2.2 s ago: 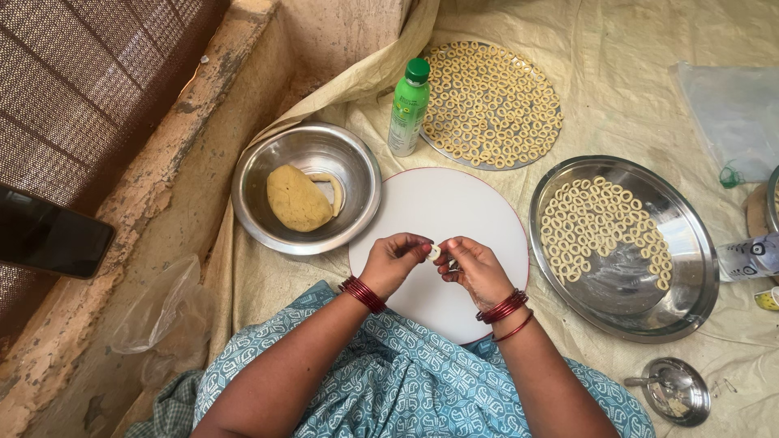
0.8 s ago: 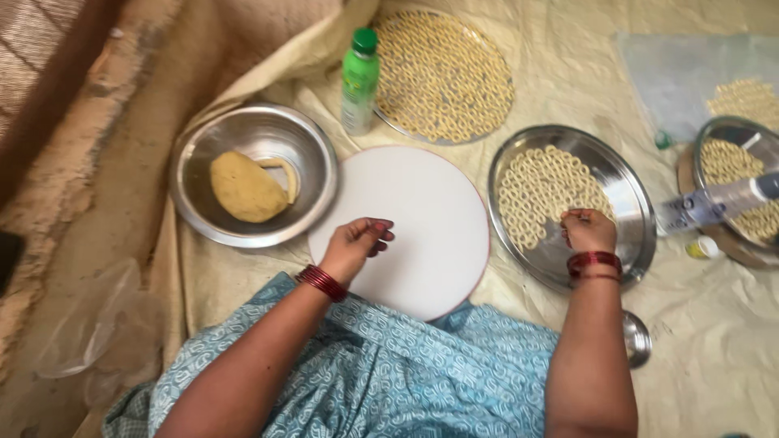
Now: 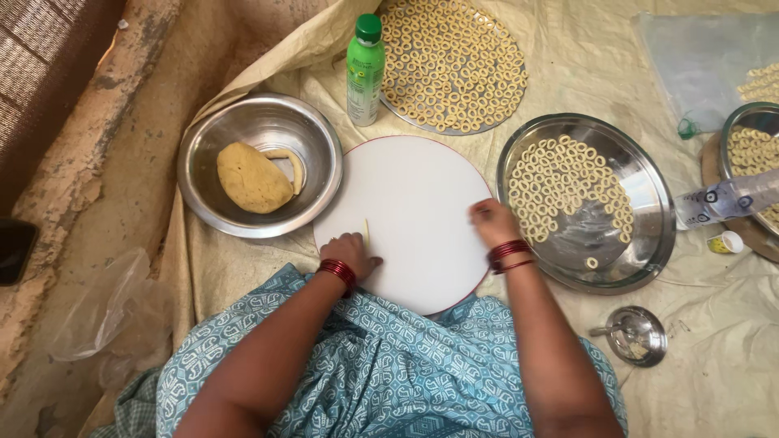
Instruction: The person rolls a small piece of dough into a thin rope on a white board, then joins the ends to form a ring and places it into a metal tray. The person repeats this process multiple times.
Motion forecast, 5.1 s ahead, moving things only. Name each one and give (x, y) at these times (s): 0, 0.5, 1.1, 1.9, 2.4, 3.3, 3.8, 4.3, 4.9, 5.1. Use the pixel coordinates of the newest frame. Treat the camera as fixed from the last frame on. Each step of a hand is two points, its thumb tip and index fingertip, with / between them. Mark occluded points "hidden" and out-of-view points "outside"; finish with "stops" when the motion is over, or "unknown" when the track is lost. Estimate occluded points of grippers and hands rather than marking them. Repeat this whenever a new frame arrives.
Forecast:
small dough piece: (366, 231) (400, 246) (393, 244) (403, 245) (390, 250) (399, 238) (391, 253) (398, 273) hidden hidden
left hand: (379, 259)/(357, 246) (384, 244)/(386, 246) (403, 251)/(401, 248) (394, 245)/(394, 257) (388, 240)/(396, 243) (393, 244)/(397, 241) (377, 205)/(408, 217) (367, 211)/(427, 208) (365, 216)/(413, 205) (366, 217)/(419, 211)
right hand: (472, 211)/(474, 211) (420, 243)/(414, 232) (403, 258)/(405, 250) (407, 249)/(407, 248) (421, 237)/(408, 228) (406, 237)/(403, 229) (385, 255)/(383, 243) (387, 228)/(404, 183) (383, 247)/(379, 201) (393, 230)/(398, 187)

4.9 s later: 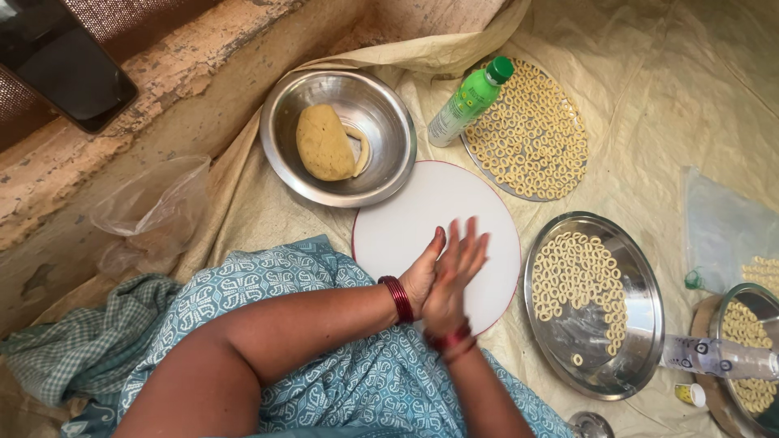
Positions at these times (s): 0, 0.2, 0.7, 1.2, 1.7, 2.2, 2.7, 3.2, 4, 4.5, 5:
small dough piece: hidden hidden hidden hidden (443, 285) (441, 285) (438, 284) (435, 272) (473, 243) (467, 252) (465, 248)
left hand: (438, 227)/(474, 237) (438, 229)/(476, 245) (438, 232)/(475, 251) (438, 230)/(477, 263) (427, 226)/(465, 241) (434, 230)/(470, 253) (432, 219)/(479, 273) (426, 210)/(473, 254) (451, 234)/(457, 228) (463, 245)/(465, 237) (461, 252)/(468, 241)
right hand: (458, 266)/(463, 221) (469, 254)/(482, 218) (458, 250)/(472, 220) (457, 246)/(467, 220) (478, 255)/(480, 227) (467, 254)/(470, 225) (479, 239)/(480, 226) (442, 266)/(444, 251) (487, 252)/(488, 244) (483, 251)/(483, 244) (474, 253)/(470, 245)

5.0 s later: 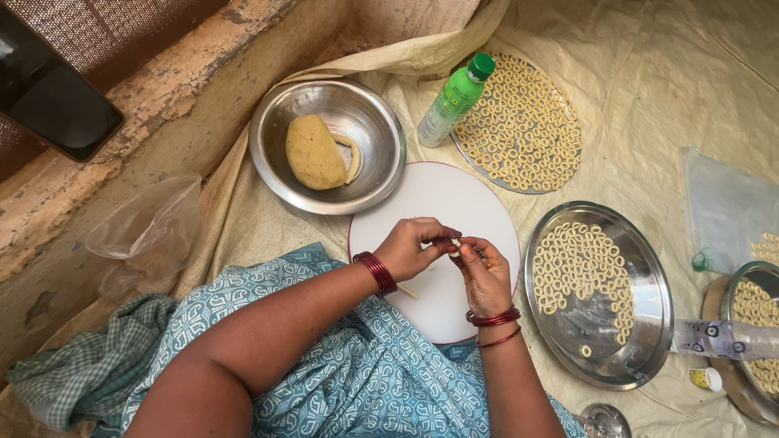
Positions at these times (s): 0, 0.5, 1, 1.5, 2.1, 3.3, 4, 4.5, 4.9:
small dough piece: (456, 243) (454, 242) (452, 245) (449, 247) (449, 246) (557, 329) stops
short dough rope: (408, 292) (408, 292) (408, 292) (408, 292) (408, 292) (408, 292) (416, 283) (422, 275) (431, 279)
left hand: (451, 248)/(457, 236) (448, 240)/(452, 232) (446, 246)/(447, 243) (446, 240)/(446, 246) (443, 246)/(442, 241) (428, 247)/(427, 245) (406, 195)/(437, 222) (402, 209)/(461, 232) (416, 222)/(459, 231)
right hand: (466, 248)/(462, 240) (461, 250)/(469, 231) (455, 251)/(468, 231) (457, 249)/(469, 230) (455, 250)/(464, 232) (460, 272)/(462, 265) (409, 283)/(412, 280) (445, 257)/(447, 247) (419, 282)/(420, 231)

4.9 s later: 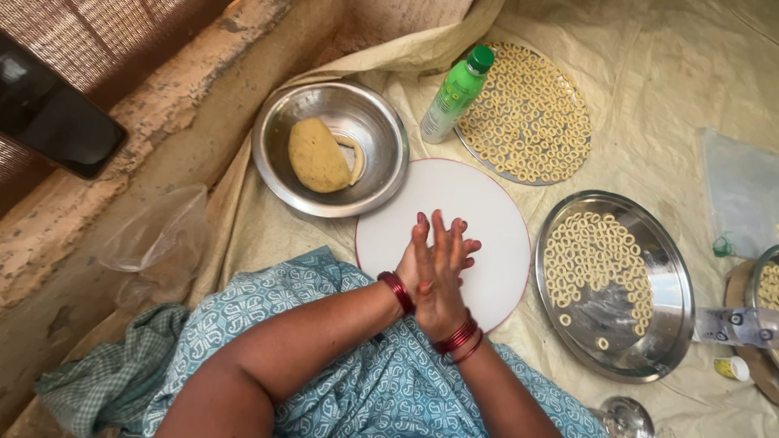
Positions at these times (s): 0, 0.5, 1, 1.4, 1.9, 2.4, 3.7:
short dough rope: (436, 275) (447, 281) (447, 280) (446, 279) (445, 278) (466, 236) (463, 243)
left hand: (418, 218)/(463, 225) (425, 223)/(468, 232) (417, 221)/(449, 217) (418, 220)/(461, 231) (423, 215)/(475, 254) (449, 233)/(452, 227) (455, 248)/(455, 239)
right hand: (422, 279)/(421, 228) (449, 245)/(465, 207) (442, 257)/(444, 212) (433, 256)/(436, 217) (447, 262)/(446, 248) (491, 240)/(488, 233) (473, 249)/(475, 234)

